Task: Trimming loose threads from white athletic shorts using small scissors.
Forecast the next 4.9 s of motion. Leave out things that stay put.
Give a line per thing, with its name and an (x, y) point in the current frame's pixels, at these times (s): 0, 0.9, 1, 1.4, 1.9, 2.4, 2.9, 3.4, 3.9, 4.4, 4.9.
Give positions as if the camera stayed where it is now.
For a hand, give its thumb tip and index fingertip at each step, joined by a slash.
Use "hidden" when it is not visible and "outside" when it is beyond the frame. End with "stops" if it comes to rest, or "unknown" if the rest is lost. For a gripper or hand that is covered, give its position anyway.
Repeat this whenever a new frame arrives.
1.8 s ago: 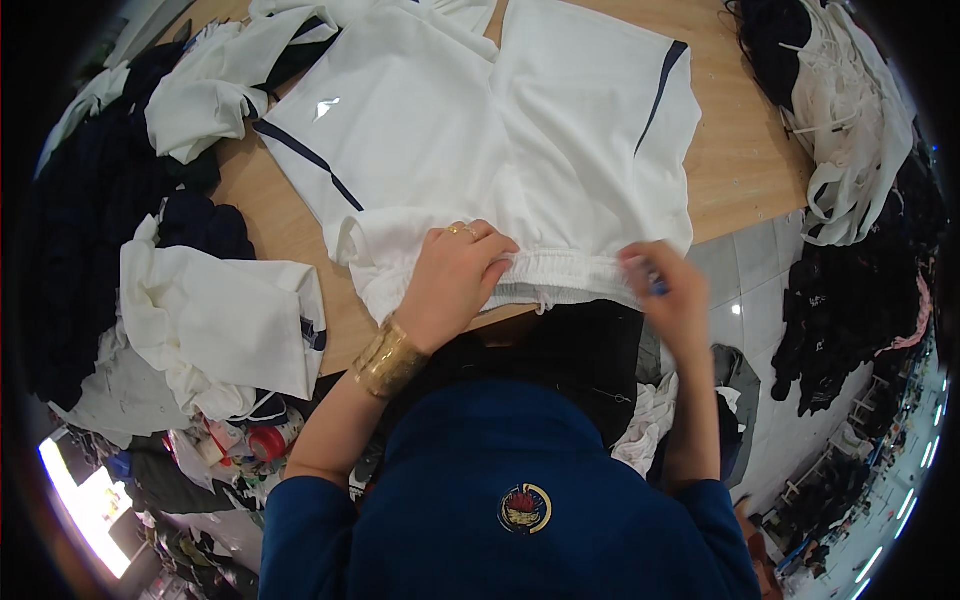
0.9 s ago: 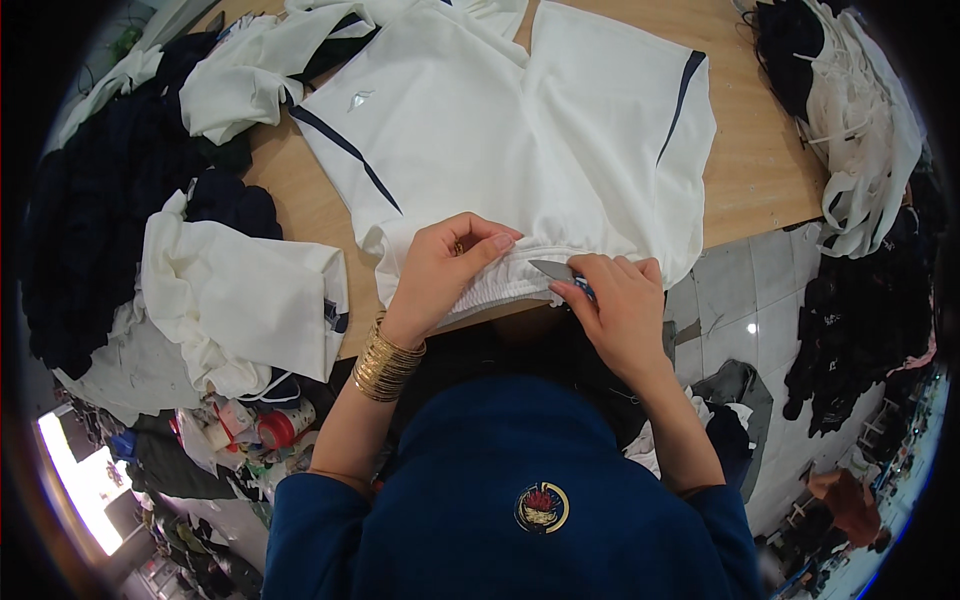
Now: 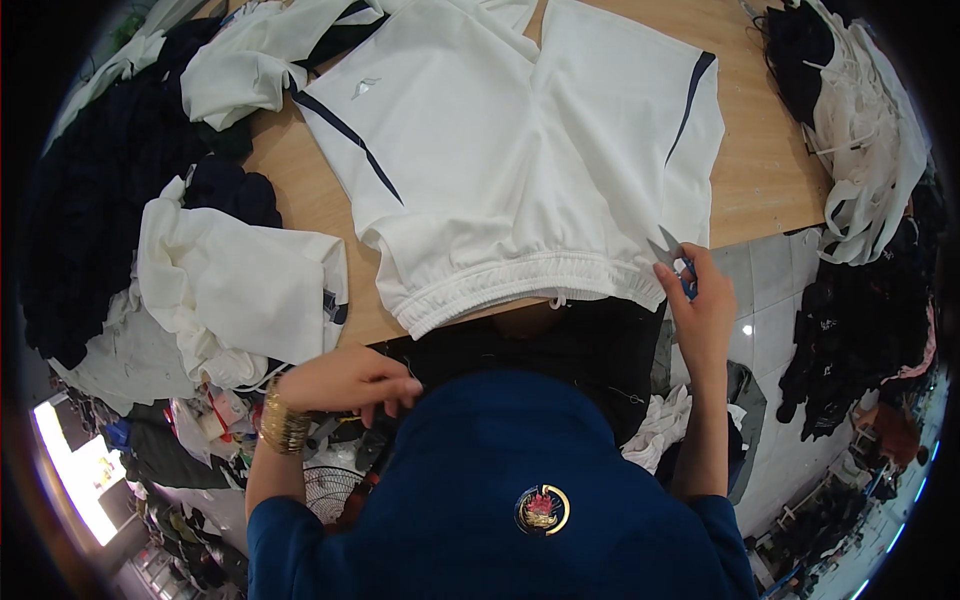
small blue-handled thread scissors: (677, 261) (600, 289) (581, 287) (599, 251) (582, 287) (634, 269) (612, 280) (608, 280) (614, 277) (622, 295) (598, 289)
left hand: (418, 382)/(416, 389) (528, 278)/(517, 245) (532, 283)/(518, 244) (533, 278)/(513, 231) (541, 273)/(528, 233) (540, 271)/(527, 226) (533, 262)/(543, 236) (535, 268)/(535, 229) (544, 278)/(523, 224) (553, 293)/(537, 236) (525, 281)/(505, 223)
right hand: (652, 266)/(674, 254) (568, 273)/(569, 250) (568, 277)/(567, 250) (568, 259)/(570, 246) (584, 269)/(579, 255) (604, 290)/(627, 256) (594, 292)/(623, 275) (593, 290)/(623, 271) (598, 288)/(627, 272) (592, 283)/(592, 259) (577, 301)/(611, 276)

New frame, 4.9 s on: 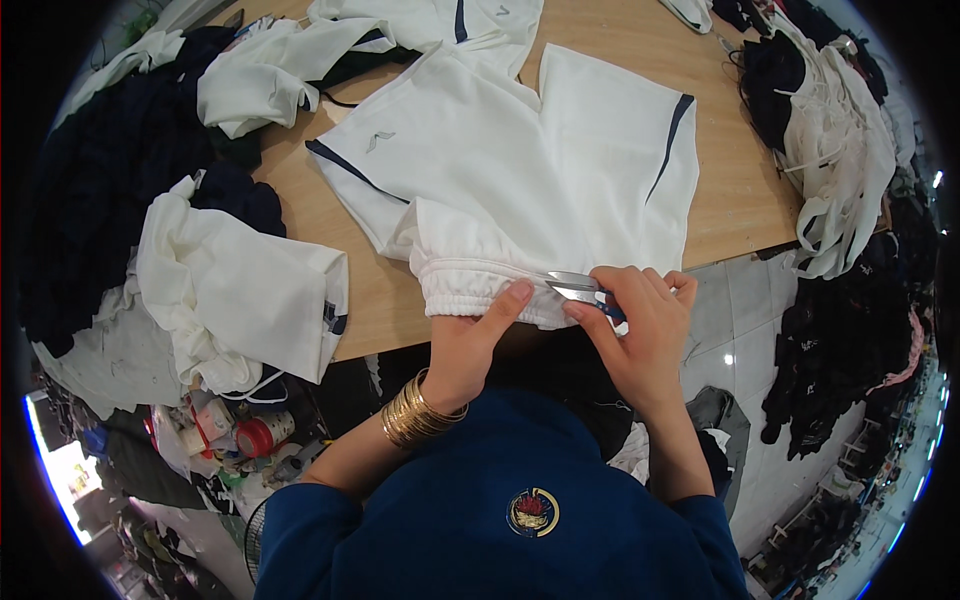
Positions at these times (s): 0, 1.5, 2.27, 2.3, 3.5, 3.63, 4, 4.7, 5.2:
white athletic shorts with navy stripes: (523, 184) (551, 202) (546, 195) (549, 194) (575, 191) (578, 187) (571, 176) (578, 169) (580, 165)
small blue-handled thread scissors: (585, 294) (644, 363) (651, 343) (651, 342) (661, 314) (715, 301) (707, 287) (681, 262) (683, 271)
left hand: (521, 288)/(503, 239) (453, 310)/(467, 290) (611, 306)/(623, 297) (610, 304)/(621, 294) (625, 299)/(619, 299) (636, 358)/(635, 356) (656, 235)/(665, 234) (660, 228)/(659, 224) (659, 229)/(659, 224)
right hand: (567, 305)/(597, 282) (640, 344)/(652, 325) (637, 324)/(645, 323) (638, 325)/(646, 324) (655, 310)/(663, 313) (703, 294)/(705, 300) (697, 280)/(701, 285) (677, 259)/(683, 267) (680, 267)/(682, 278)

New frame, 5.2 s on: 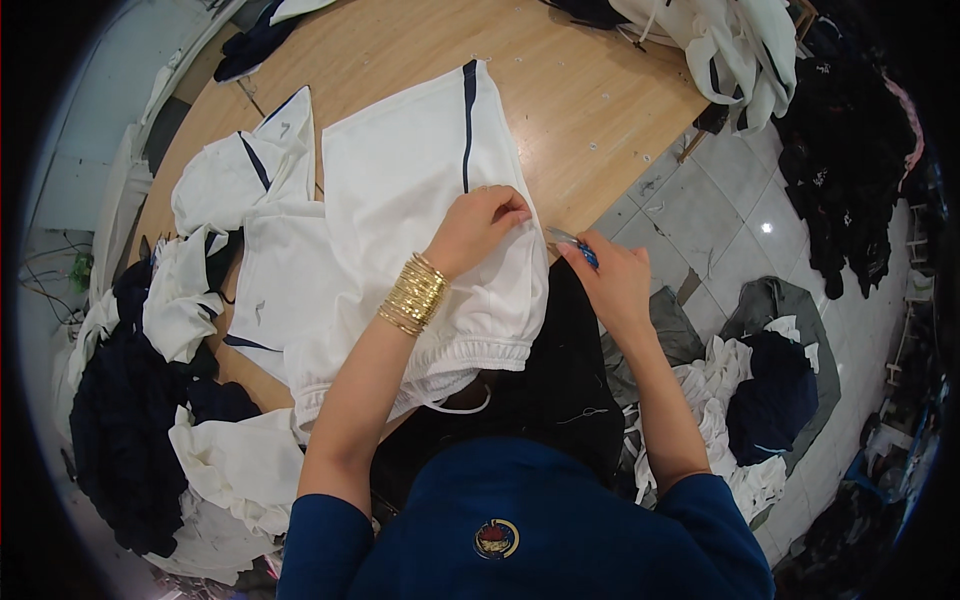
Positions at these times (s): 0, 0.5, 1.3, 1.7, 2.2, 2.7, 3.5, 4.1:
white athletic shorts with navy stripes: (390, 237) (391, 237) (389, 252) (389, 272) (386, 278) (387, 279) (383, 287) (371, 292)
small blue-handled thread scissors: (576, 246) (567, 246) (593, 232) (587, 293) (550, 316) (544, 328) (547, 330) (526, 325)
left hand: (522, 222)/(521, 215) (521, 219)/(518, 214) (552, 258)/(545, 263) (484, 338)/(483, 328) (498, 332)/(495, 326) (485, 324)/(484, 324) (486, 358)/(481, 356) (350, 382)/(345, 363)
right hand: (565, 247)/(583, 251) (557, 248)/(577, 250) (577, 240)/(598, 243) (570, 300)/(593, 279) (535, 325)/(555, 305) (533, 341)/(553, 320) (538, 336)/(559, 321) (521, 328)/(509, 300)

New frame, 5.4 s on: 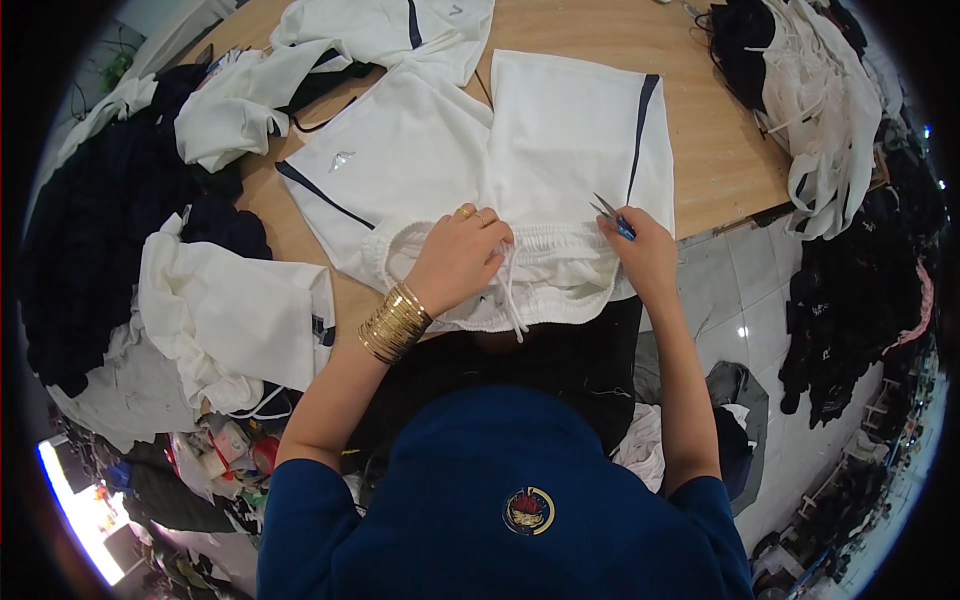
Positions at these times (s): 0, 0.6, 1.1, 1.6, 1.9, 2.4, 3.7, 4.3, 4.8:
white athletic shorts with navy stripes: (495, 195) (492, 194) (488, 199) (487, 199) (486, 200) (487, 199) (477, 193) (450, 181) (466, 182)
small blue-handled thread scissors: (615, 219) (537, 253) (540, 265) (535, 263) (533, 262) (536, 260) (470, 290) (538, 203) (632, 222)
left hand: (501, 254)/(503, 245) (494, 253)/(487, 249) (495, 251)/(490, 246) (496, 253)/(491, 248) (497, 254)/(492, 249) (499, 250)/(493, 248) (460, 350)/(461, 342) (488, 350)/(503, 336) unknown
right hand: (603, 222)/(615, 225) (536, 260)/(530, 245) (527, 273)/(551, 262) (530, 272)/(553, 266) (529, 270)/(552, 265) (531, 268)/(552, 261) (476, 292)/(473, 277) (519, 220)/(524, 223) (599, 224)/(600, 238)

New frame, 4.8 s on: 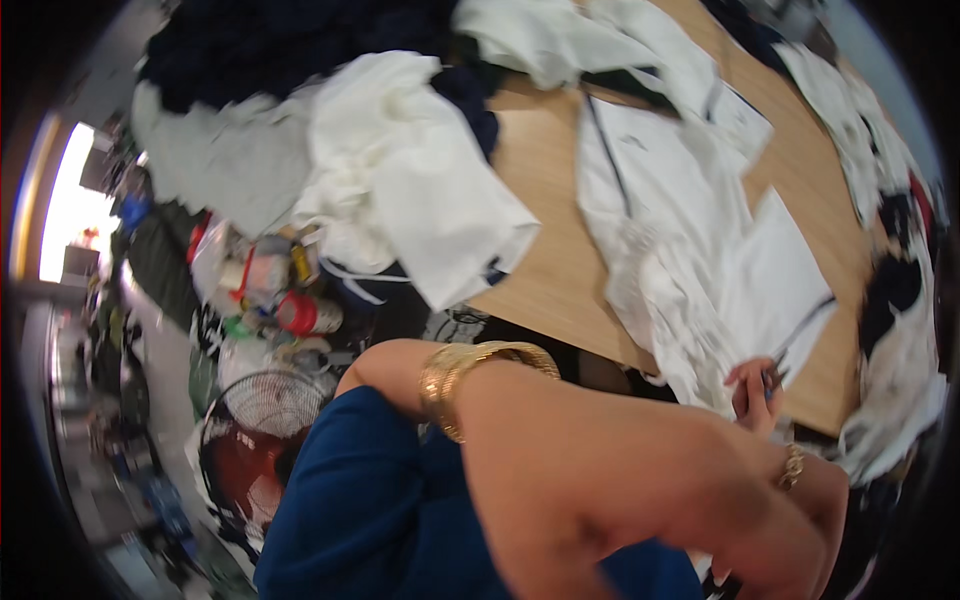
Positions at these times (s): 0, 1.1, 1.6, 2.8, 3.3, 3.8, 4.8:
white athletic shorts with navy stripes: (693, 262) (700, 295) (701, 297) (701, 302) (707, 300) (694, 298) (794, 310)
small blue-handled thread scissors: (771, 378) (713, 435) (709, 438) (720, 394) (747, 415) (748, 428) (875, 370)
left hand: outside (578, 356)/(606, 342) (579, 390)/(590, 379) (652, 368)/(655, 363) (665, 358)/(671, 348) (617, 395)/(622, 393) (820, 179)/(803, 170)
right hand: (752, 364)/(745, 373) (709, 434)/(721, 413) (694, 419)/(704, 410) (693, 384)/(694, 383) (731, 408)/(748, 401) (732, 417)/(727, 418) (857, 368)/(866, 369)

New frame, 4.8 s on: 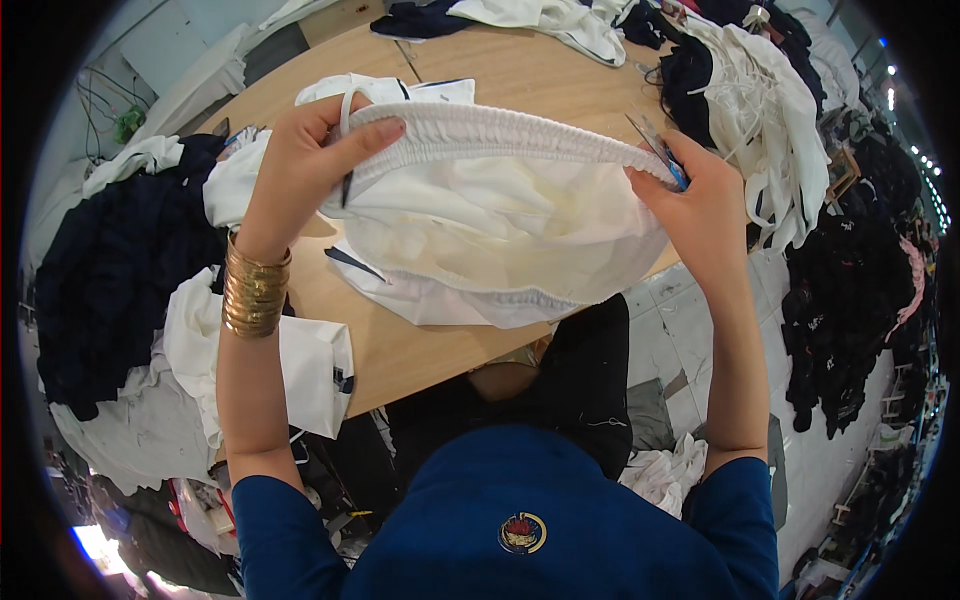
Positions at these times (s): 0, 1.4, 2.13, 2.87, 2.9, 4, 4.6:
white athletic shorts with navy stripes: (495, 217) (480, 261) (493, 254) (485, 275) (485, 275) (475, 249) (474, 261)
small blue-handled thread scissors: (662, 154) (508, 234) (591, 135) (530, 191) (534, 188) (527, 284) (529, 271)
left hand: (393, 126)/(391, 131) (484, 300)/(485, 283) (468, 202)/(472, 213) (482, 209)/(487, 202) (484, 216)/(485, 201) (427, 204)/(435, 180) (449, 275)/(448, 233)
right hand: (638, 175)/(655, 164) (500, 232)/(511, 227) (570, 150)/(573, 154) (499, 216)/(508, 219) (502, 214)/(512, 218) (511, 286)/(502, 262) (495, 269)/(497, 245)

